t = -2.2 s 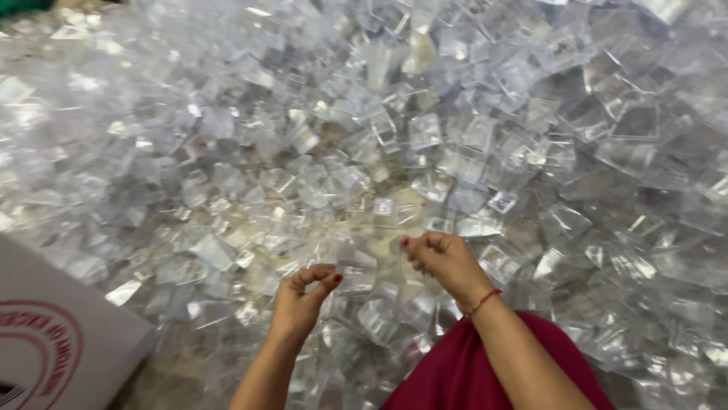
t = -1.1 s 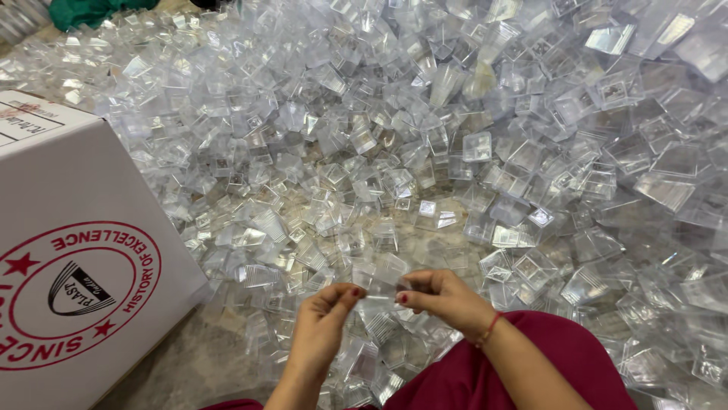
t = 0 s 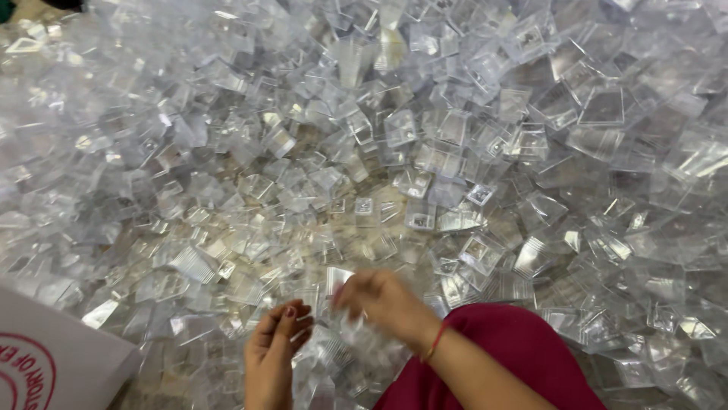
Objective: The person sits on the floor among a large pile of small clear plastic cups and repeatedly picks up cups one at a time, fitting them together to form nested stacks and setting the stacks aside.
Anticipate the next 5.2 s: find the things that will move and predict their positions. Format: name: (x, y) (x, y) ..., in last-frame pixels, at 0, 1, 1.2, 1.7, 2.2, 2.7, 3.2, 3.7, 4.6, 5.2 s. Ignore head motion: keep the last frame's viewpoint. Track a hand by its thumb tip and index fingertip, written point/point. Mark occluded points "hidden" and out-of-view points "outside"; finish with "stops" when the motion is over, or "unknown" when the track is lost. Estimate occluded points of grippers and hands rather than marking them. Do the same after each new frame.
stack of clear plastic cups: (309, 325) (333, 285) (298, 305) (288, 365) (276, 394) outside outside outside hidden hidden
left hand: (294, 314)/(302, 305) (340, 287)/(322, 268) (312, 327)/(279, 286) (306, 382)/(264, 322) outside/(246, 367) outside/(377, 362) outside/(398, 408) outside/(378, 387) unknown
right hand: (342, 297)/(337, 305) (467, 196)/(435, 234) (417, 208)/(415, 212) (349, 359)/(328, 349) (381, 309)/(371, 310) outside outside outside (532, 109)/(540, 130) (485, 131)/(526, 103)

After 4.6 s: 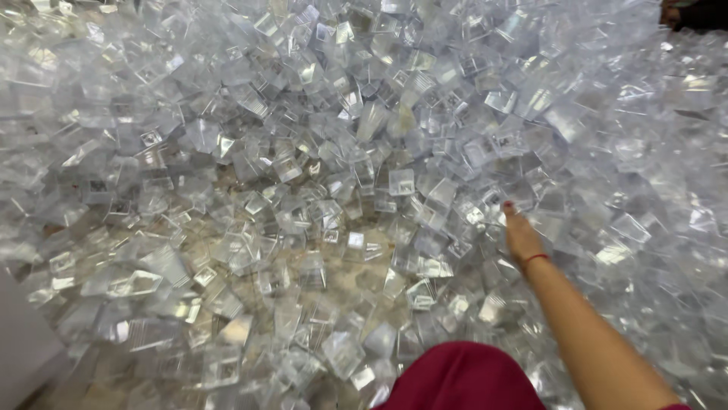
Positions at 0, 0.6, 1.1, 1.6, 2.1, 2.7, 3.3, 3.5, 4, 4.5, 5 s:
right hand: (503, 194)/(502, 213) (461, 203)/(490, 190) (338, 253)/(355, 240) (361, 259)/(369, 262) (323, 380)/(307, 356) outside/(315, 399) (340, 377)/(344, 371) (321, 401)/(310, 408) outside/(276, 405) (306, 394)/(302, 384) outside/(274, 401)

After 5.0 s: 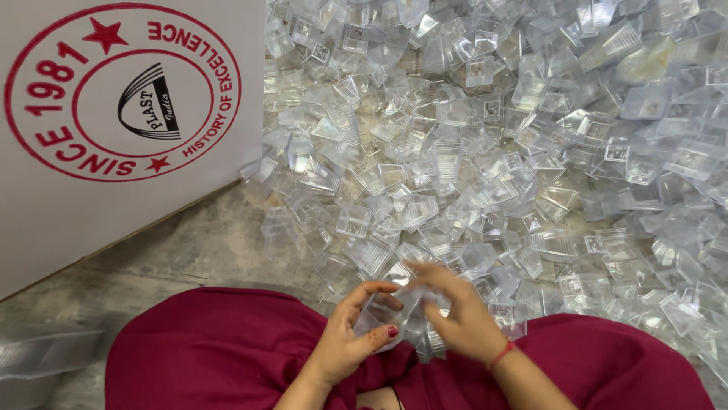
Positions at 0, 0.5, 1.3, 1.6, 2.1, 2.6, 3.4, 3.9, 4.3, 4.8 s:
stack of clear plastic cups: (378, 317) (374, 305) (377, 313) (382, 312) (381, 311) (382, 310) (362, 317) (373, 298) (365, 304) (359, 318)
clear plastic cup: hidden (452, 247) (453, 294) (408, 304) hidden hidden hidden hidden hidden hidden
left hand: (394, 332)/(396, 289) (401, 321)/(374, 267) (399, 330)/(382, 278) (397, 329)/(388, 287) (403, 329)/(390, 283) (403, 329)/(388, 278) (355, 295)/(369, 283) (390, 307)/(376, 269) (386, 315)/(373, 272) (349, 293)/(364, 278)
right hand: (425, 299)/(412, 280) (432, 249)/(444, 244) (478, 301)/(469, 296) (429, 314)/(415, 304) (418, 333)/(403, 321) (416, 334)/(409, 322) (485, 228)/(500, 219) (424, 293)/(404, 285) (422, 315)/(397, 305) (441, 246)/(437, 228)

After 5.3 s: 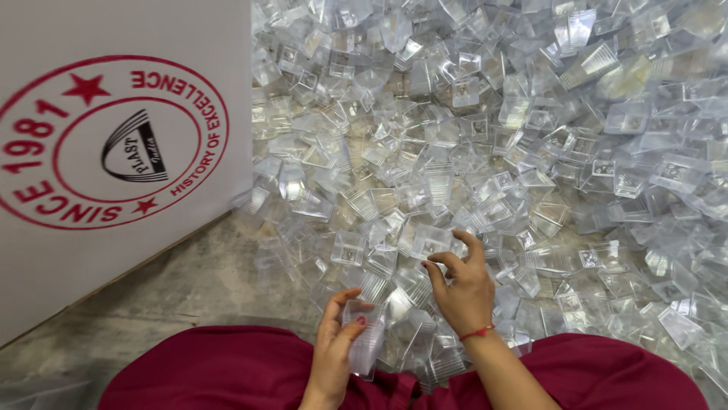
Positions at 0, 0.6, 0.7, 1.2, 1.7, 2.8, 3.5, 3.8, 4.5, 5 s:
stack of clear plastic cups: (364, 337) (364, 333) (364, 335) (376, 339) (314, 368) (45, 394) hidden hidden hidden hidden
clear plastic cup: hidden hidden hidden (466, 305) (424, 322) (447, 306) hidden hidden hidden hidden
left hand: (360, 322)/(359, 292) (373, 327)/(356, 289) (375, 332)/(358, 292) (398, 355)/(376, 299) (301, 351)/(306, 315) outside/(103, 398) (363, 326)/(343, 276) (357, 313)/(340, 279) (376, 318)/(370, 285) (373, 319)/(374, 289)
right hand: (426, 267)/(431, 261) (460, 278)/(461, 264) (470, 284)/(475, 266) (472, 313)/(471, 303) (449, 304)/(439, 295) (467, 301)/(459, 290) (403, 278)/(406, 276) (405, 282)/(407, 259) (454, 301)/(473, 289) (458, 293)/(464, 281)

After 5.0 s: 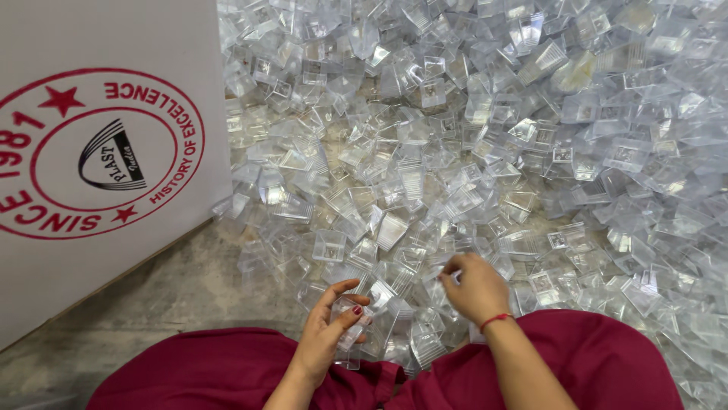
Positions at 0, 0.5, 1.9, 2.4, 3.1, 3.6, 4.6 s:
stack of clear plastic cups: (355, 315) (366, 313) (338, 312) (352, 309) (357, 309) (353, 308) (167, 359)
left hand: (358, 311)/(359, 283) (378, 327)/(368, 281) (322, 286)/(341, 273) (357, 304)/(355, 278) (373, 314)/(363, 284) (369, 309)/(357, 284) (156, 358)/(159, 319)
right hand: (439, 282)/(444, 271) (418, 293)/(403, 288) (378, 345)/(374, 301) (439, 276)/(436, 264) (386, 317)/(372, 314) (409, 291)/(402, 290) (432, 254)/(427, 246)

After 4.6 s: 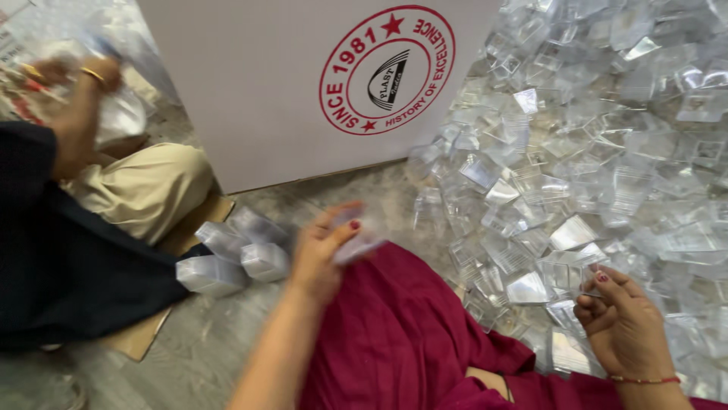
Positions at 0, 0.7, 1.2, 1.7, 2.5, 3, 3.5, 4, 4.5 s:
stack of clear plastic cups: (356, 237) (248, 223) hidden hidden hidden hidden hidden hidden hidden
stack of clear plastic cups: hidden hidden hidden (467, 287) (479, 274) (494, 285) (498, 326) (488, 312) (493, 311)
clear plastic cup: (565, 277) (554, 282) (525, 278) hidden hidden hidden hidden hidden hidden
left hand: (353, 231)/(359, 208) (275, 260)/(275, 237) (328, 223)/(325, 203) (478, 274)/(480, 264) (483, 261)/(487, 253) (501, 291)/(497, 262) (508, 362)/(508, 290) (503, 341)/(504, 284) (508, 337)/(498, 269)
right hand: (604, 281)/(599, 272) (591, 285)/(586, 274) (549, 290)/(542, 278) (560, 295)/(560, 283) (533, 287)/(561, 277) (532, 302)/(526, 284) (538, 358)/(519, 334) (514, 351)/(500, 329) (507, 351)/(498, 330)

